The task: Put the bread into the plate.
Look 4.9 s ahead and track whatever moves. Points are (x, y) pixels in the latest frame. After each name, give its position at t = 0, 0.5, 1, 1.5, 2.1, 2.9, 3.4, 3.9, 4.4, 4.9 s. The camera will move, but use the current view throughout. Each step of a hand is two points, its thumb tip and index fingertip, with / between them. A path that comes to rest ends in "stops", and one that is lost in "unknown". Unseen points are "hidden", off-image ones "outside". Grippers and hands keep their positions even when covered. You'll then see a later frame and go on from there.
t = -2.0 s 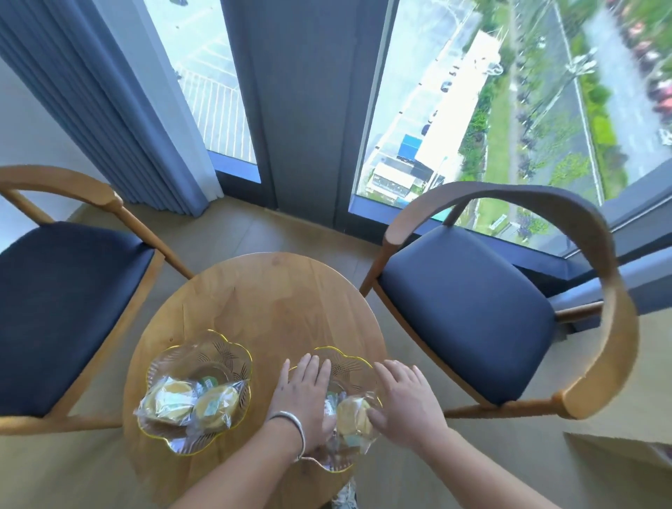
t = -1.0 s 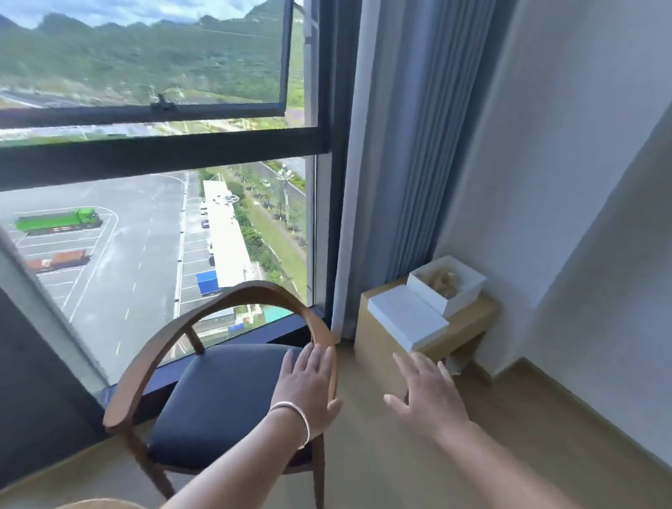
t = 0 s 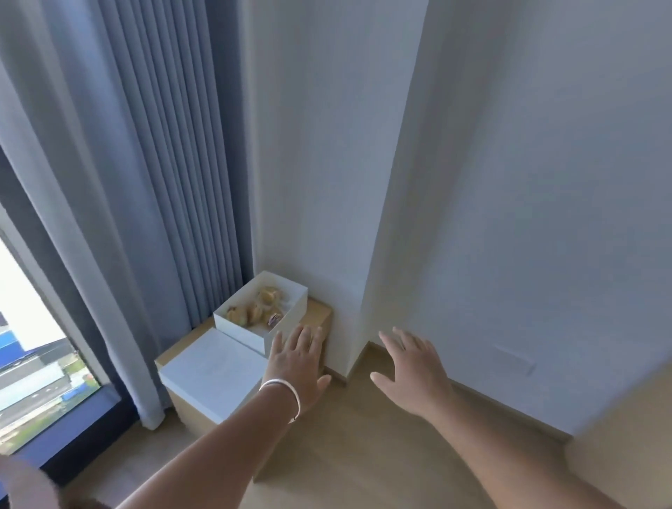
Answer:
wrapped bread with pale blue packet: (237, 315) (237, 315) (237, 315) (237, 315) (237, 315) (222, 301) (209, 289) (176, 367) outside outside
wrapped bread with brown label: (273, 318) (273, 318) (273, 318) (273, 318) (273, 318) (270, 311) (225, 276) (176, 320) (228, 501) outside
left hand: (332, 371)/(318, 323) (312, 278)/(301, 249) (265, 268)/(249, 248) (256, 280)/(235, 267) (242, 306)/(239, 292) (240, 305)/(236, 291) (209, 293)/(187, 268) (203, 360)/(150, 354) outside unknown
right hand: (372, 369)/(381, 328) (341, 276)/(347, 252) (293, 263)/(293, 243) (279, 269)/(269, 256) (271, 306)/(259, 294) (279, 308)/(266, 302) (235, 279)/(214, 266) (195, 316)/(150, 310) (251, 465)/outside outside

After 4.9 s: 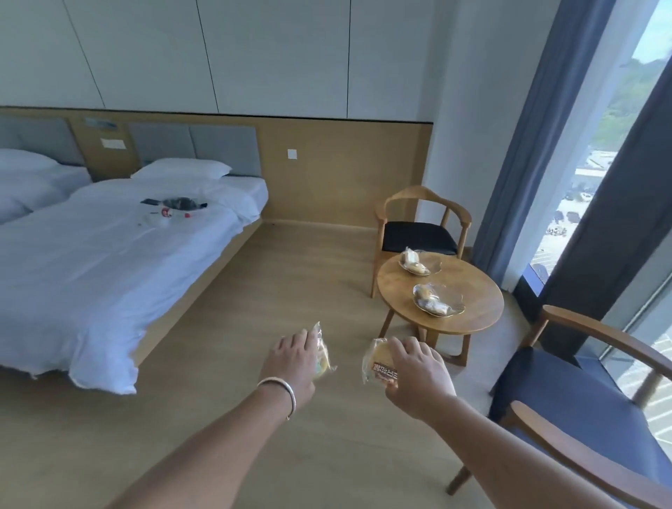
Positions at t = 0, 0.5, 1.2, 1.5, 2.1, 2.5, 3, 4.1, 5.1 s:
wrapped bread with pale blue packet: (319, 355) (311, 288) (317, 230) (312, 209) (341, 193) (378, 185) (426, 203) (425, 251) (425, 216)
wrapped bread with brown label: (382, 362) (357, 291) (350, 231) (338, 210) (361, 195) (399, 191) (437, 208) (428, 256) (429, 225)
left hand: (304, 375)/(315, 320) (302, 300)/(308, 263) (311, 236)/(317, 210) (305, 214)/(312, 191) (335, 196)/(343, 180) (371, 189)/(382, 176) (421, 210)/(437, 202) (418, 252)/(434, 255) (445, 218)/(462, 213)
right hand: (389, 380)/(388, 338) (362, 301)/(361, 274) (352, 237)/(352, 221) (339, 216)/(342, 202) (361, 201)/(366, 190) (397, 198)/(405, 190) (433, 217)/(448, 213) (423, 261)/(433, 263) (442, 226)/(462, 226)

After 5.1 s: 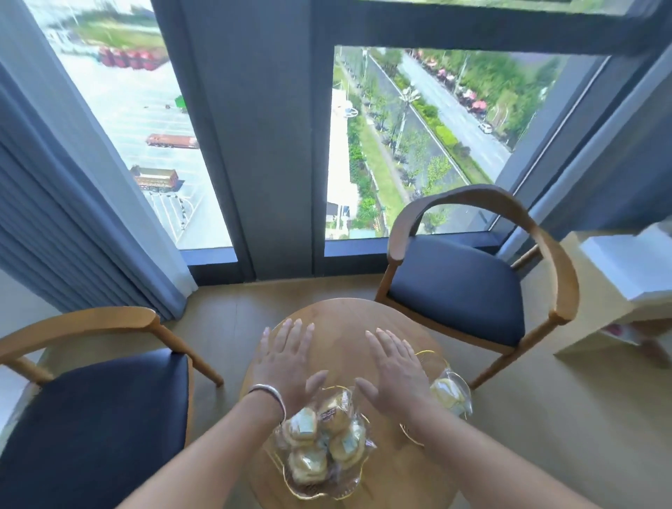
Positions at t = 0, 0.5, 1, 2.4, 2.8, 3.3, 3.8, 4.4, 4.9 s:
left hand: (326, 366)/(310, 320) (521, 370)/(523, 301) outside outside outside outside outside outside outside
right hand: (355, 373)/(367, 328) (538, 391)/(582, 342) outside outside outside outside outside outside outside

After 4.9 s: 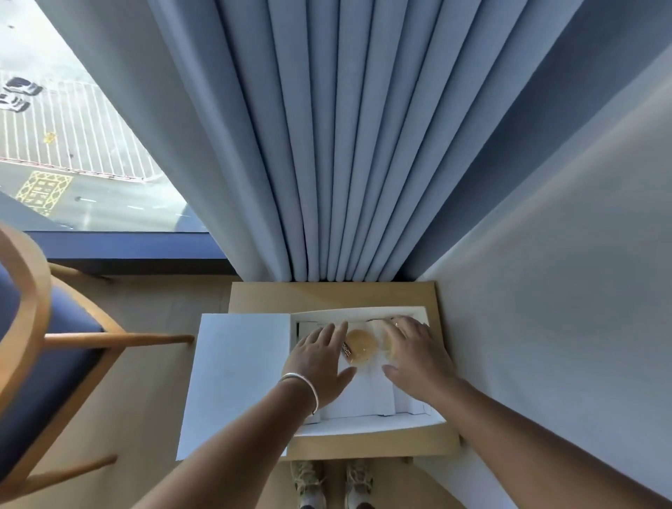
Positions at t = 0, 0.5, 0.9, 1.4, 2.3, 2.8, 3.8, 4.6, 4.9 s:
wrapped bread with brown label: (359, 345) (359, 345) (370, 344) (332, 316) outside hidden hidden hidden hidden
round yellow bread in clear wrapper: (388, 337) (388, 337) (392, 339) (379, 323) outside hidden hidden hidden hidden
left hand: (355, 362)/(343, 315) (374, 361)/(370, 317) (361, 350)/(372, 330) (310, 336)/(335, 298) outside unknown
right hand: (381, 362)/(383, 318) (396, 357)/(385, 317) (404, 347)/(390, 319) (376, 345)/(371, 302) outside unknown

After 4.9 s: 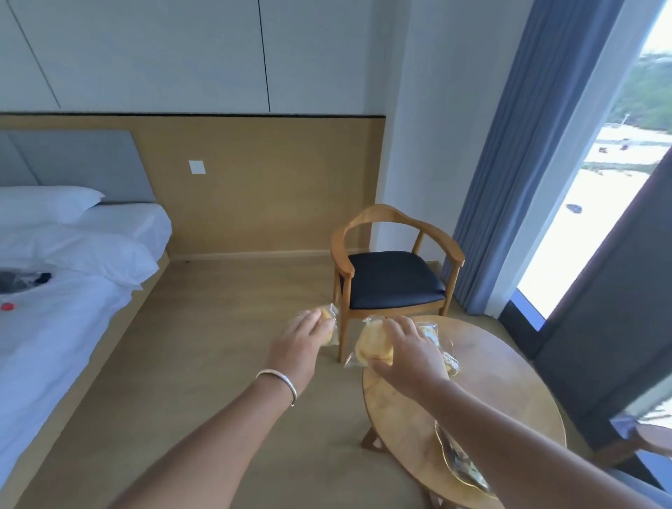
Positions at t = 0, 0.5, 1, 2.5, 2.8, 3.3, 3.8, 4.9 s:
wrapped bread with brown label: (326, 324) (400, 286) (483, 291) (504, 404) (502, 410) (501, 409) hidden (490, 383)
round yellow bread in clear wrapper: (374, 343) (435, 313) (518, 326) (518, 444) (516, 449) (518, 448) stops
left hand: (299, 345)/(331, 314) (377, 306)/(402, 293) (464, 295)/(493, 290) (483, 420)/(504, 423) (488, 435)/(504, 433) (464, 423)/(489, 423) (449, 358)/(465, 354) (421, 331)/(429, 319)
right hand: (370, 359)/(384, 320) (425, 323)/(448, 301) (504, 331)/(533, 322) (509, 449)/(533, 437) (506, 454)/(530, 443) (501, 448)/(533, 440) (468, 392)/(495, 383) (414, 347)/(448, 363)

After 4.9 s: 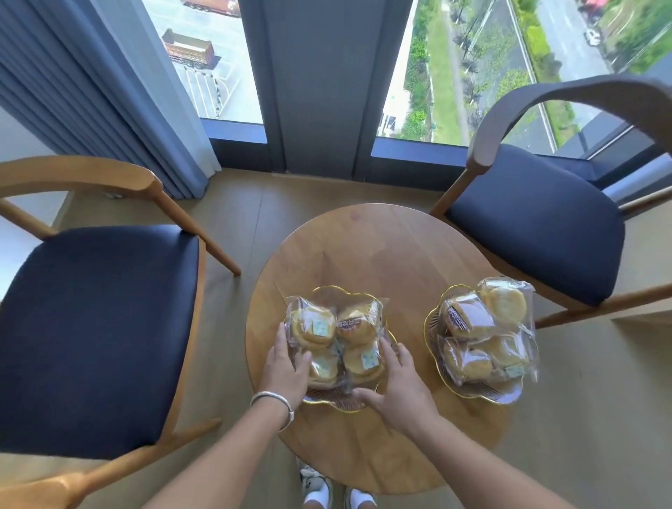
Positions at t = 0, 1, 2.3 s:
round yellow bread in clear wrapper: (505, 302) (505, 302) (474, 291)
clear gold-rimmed plate: (340, 348) (331, 331) (331, 331)
clear gold-rimmed plate: (480, 344) (479, 345) (439, 335)
left hand: (308, 351)/(280, 321) (449, 334)/(441, 298) (448, 321)/(437, 272)
right hand: (351, 390)/(382, 334) (539, 331)/(549, 318) (477, 296)/(504, 274)

